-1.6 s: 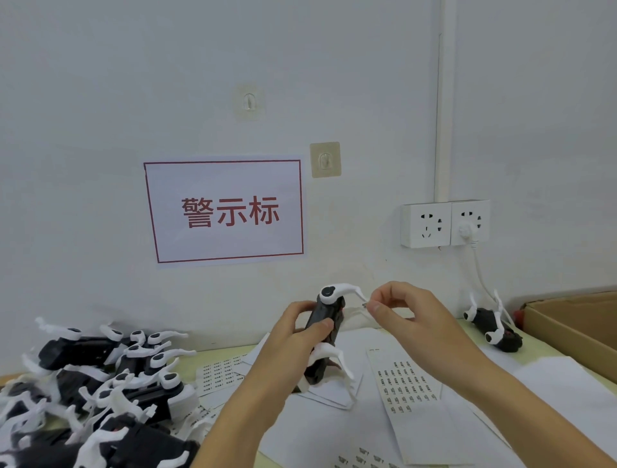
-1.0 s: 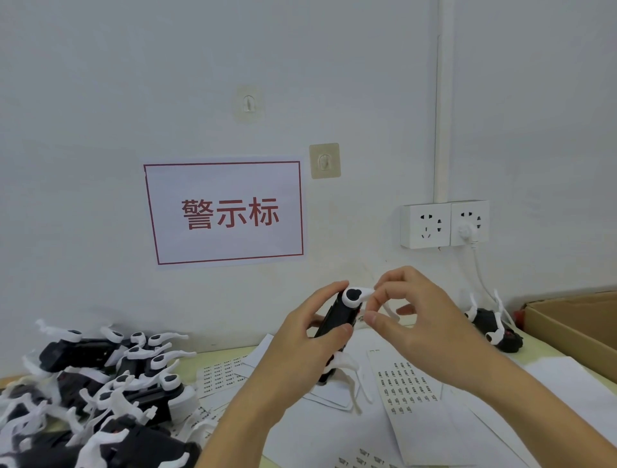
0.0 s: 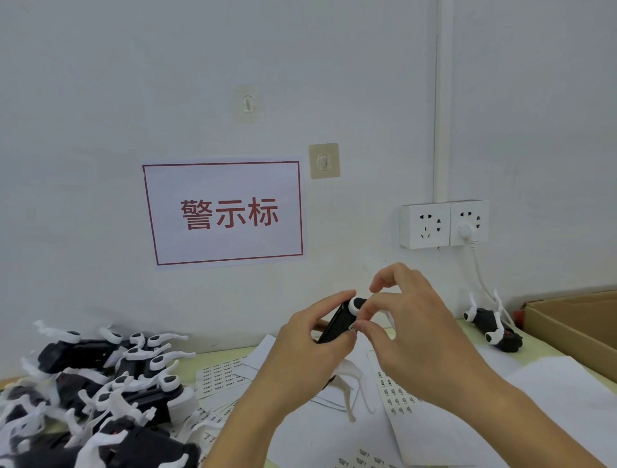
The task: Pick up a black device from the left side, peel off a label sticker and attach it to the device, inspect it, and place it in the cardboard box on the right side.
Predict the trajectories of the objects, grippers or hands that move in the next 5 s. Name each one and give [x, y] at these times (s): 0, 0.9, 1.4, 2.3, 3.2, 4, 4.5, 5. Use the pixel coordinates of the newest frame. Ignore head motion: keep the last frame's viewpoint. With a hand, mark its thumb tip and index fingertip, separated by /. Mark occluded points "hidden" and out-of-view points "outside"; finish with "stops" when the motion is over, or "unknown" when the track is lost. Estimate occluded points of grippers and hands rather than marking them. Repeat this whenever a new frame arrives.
small white label sticker: [352, 327] [349, 321] [350, 321] hidden [355, 316] stops
left hand: [355, 322]/[360, 284] [351, 316]/[357, 284] [350, 316]/[357, 282] [349, 318]/[359, 284] [352, 315]/[361, 278] [353, 314]/[361, 277] [342, 316]/[360, 283] [349, 315]/[362, 282]
right hand: [353, 318]/[357, 327] [356, 325]/[356, 324] [354, 325]/[354, 322] [352, 321]/[365, 317] [356, 315]/[348, 306] stops

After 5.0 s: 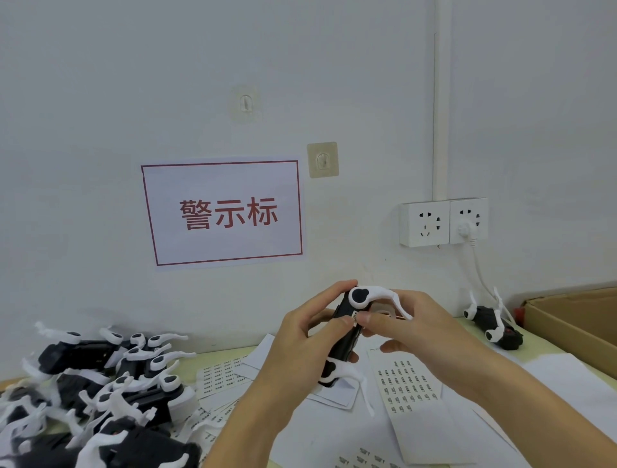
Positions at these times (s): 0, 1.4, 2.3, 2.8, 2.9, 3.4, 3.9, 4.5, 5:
black robot dog toy with white legs: [342, 333] [356, 303] [342, 300] [350, 309] [354, 312] [459, 337] outside hidden hidden
small white label sticker: [354, 317] [379, 305] [360, 305] [371, 308] [374, 312] [472, 323] hidden hidden hidden
left hand: [348, 314]/[360, 281] [304, 292]/[323, 293] [318, 300]/[312, 289] [329, 298]/[322, 296] [333, 301]/[326, 301] [321, 309]/[318, 314] [328, 330]/[334, 334] [320, 333]/[334, 333] [344, 324]/[353, 328]
right hand: [355, 313]/[348, 302] [391, 294]/[375, 297] [376, 301]/[371, 282] [381, 301]/[366, 302] [382, 305]/[369, 308] [484, 314]/[483, 335] outside/[591, 300] [393, 347]/[404, 368] [331, 415]/[362, 434]

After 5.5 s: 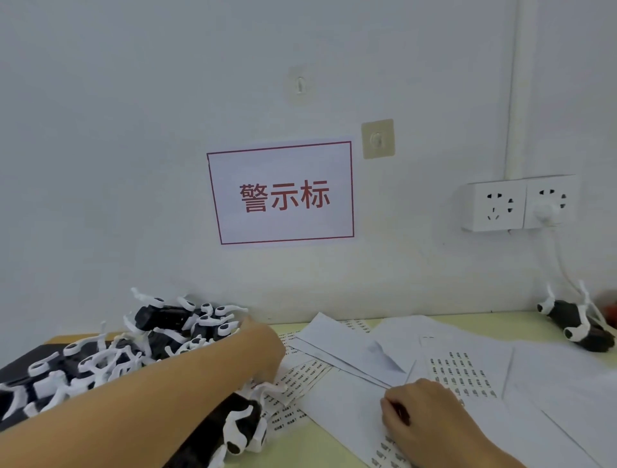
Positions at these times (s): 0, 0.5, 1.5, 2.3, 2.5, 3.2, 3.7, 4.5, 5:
black robot dog toy with white legs: [227, 364] [231, 365] [372, 321] [354, 350] [357, 349] [324, 349] stops
narrow white sticker sheet: [465, 382] [465, 382] [465, 382] [465, 382] [465, 382] [465, 382] [444, 382] [438, 337] [425, 360]
right hand: [379, 395]/[408, 415] [379, 393]/[408, 419] [417, 372]/[416, 327] [404, 391]/[382, 353] [404, 392]/[380, 356] [485, 337]/[470, 328] [477, 355]/[471, 344] [449, 334]/[469, 316] [420, 362]/[411, 349]

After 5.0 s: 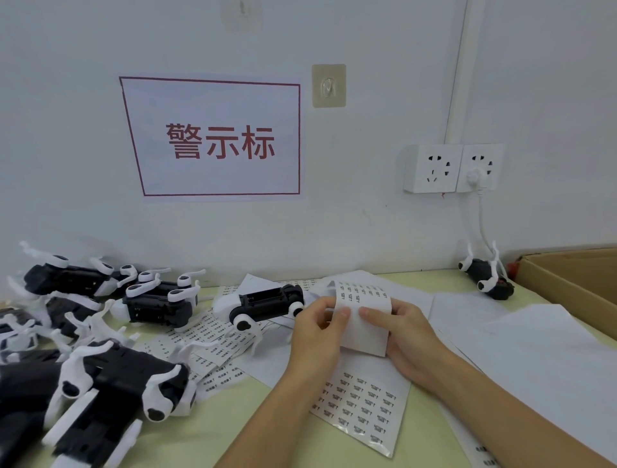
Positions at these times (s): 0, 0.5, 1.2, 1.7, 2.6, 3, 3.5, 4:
narrow white sticker sheet: [363, 312] [370, 300] [374, 305] [373, 308] [373, 313] [370, 316] [380, 308] [403, 306]
left hand: [344, 307]/[353, 305] [350, 311]/[357, 293] [352, 309]/[361, 310] [353, 309]/[361, 313] [349, 308]/[358, 315] [341, 307]/[352, 314] [335, 301]/[347, 311] [333, 304]/[339, 319]
right hand: [359, 313]/[351, 303] [361, 310]/[355, 296] [356, 310]/[354, 318] [357, 311]/[358, 324] [359, 316]/[356, 320] [358, 322]/[353, 321] [394, 297]/[392, 307] [361, 315]/[362, 334]

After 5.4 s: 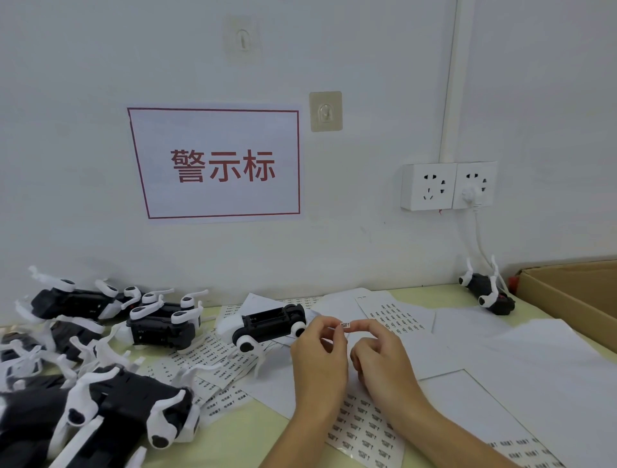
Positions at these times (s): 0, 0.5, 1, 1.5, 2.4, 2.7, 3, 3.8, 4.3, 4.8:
black robot dog toy with white legs: [266, 324] [266, 324] [266, 324] [266, 324] [274, 309] [298, 309] [318, 313] [330, 311] stops
small white label sticker: [345, 326] [342, 330] [347, 334] [350, 335] [335, 338] [338, 306] [347, 287] [350, 297] stops
left hand: [339, 324]/[347, 324] [337, 330]/[345, 331] [343, 334]/[353, 339] [339, 337]/[354, 340] [283, 320]/[275, 302] [316, 304]/[311, 273] [335, 316]/[337, 268] [354, 312]/[355, 262] stops
right hand: [364, 351]/[342, 332] [361, 345]/[350, 332] [351, 333]/[348, 339] [355, 334]/[352, 342] [338, 338]/[336, 348] [340, 306]/[339, 310] [348, 283]/[350, 289] [350, 289]/[352, 301] [349, 287]/[345, 293] [349, 288]/[345, 296]

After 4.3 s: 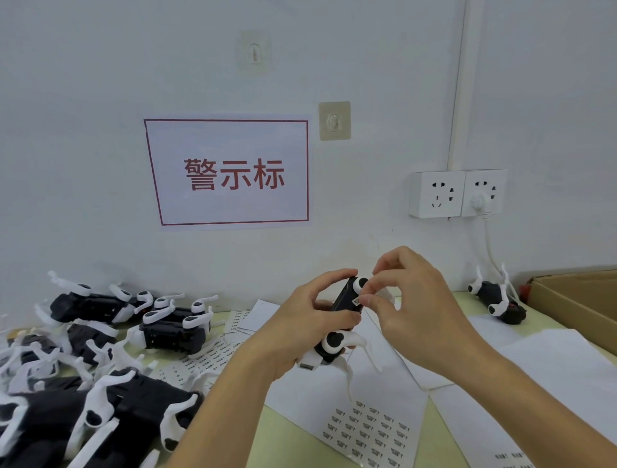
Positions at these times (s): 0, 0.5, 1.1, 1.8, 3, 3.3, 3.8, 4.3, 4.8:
black robot dog toy with white legs: [338, 318] [338, 317] [338, 315] [338, 315] [339, 311] [340, 303] [349, 307] stops
small white label sticker: [357, 301] [356, 303] [354, 302] hidden hidden [355, 286] [365, 299] [361, 290] [364, 291]
left hand: [361, 320]/[363, 271] [362, 317]/[363, 270] [362, 311]/[363, 268] [357, 300]/[364, 267] [358, 296]/[364, 263] [356, 292]/[363, 252] [366, 300]/[375, 258] [361, 292]/[371, 251] [363, 286]/[370, 252]
right hand: [357, 295]/[354, 301] [357, 296]/[354, 304] [359, 296]/[355, 299] [362, 298]/[357, 299] [356, 291]/[373, 271] [358, 281]/[373, 250] [360, 289]/[357, 264] [361, 285]/[354, 261] [367, 285]/[358, 260]

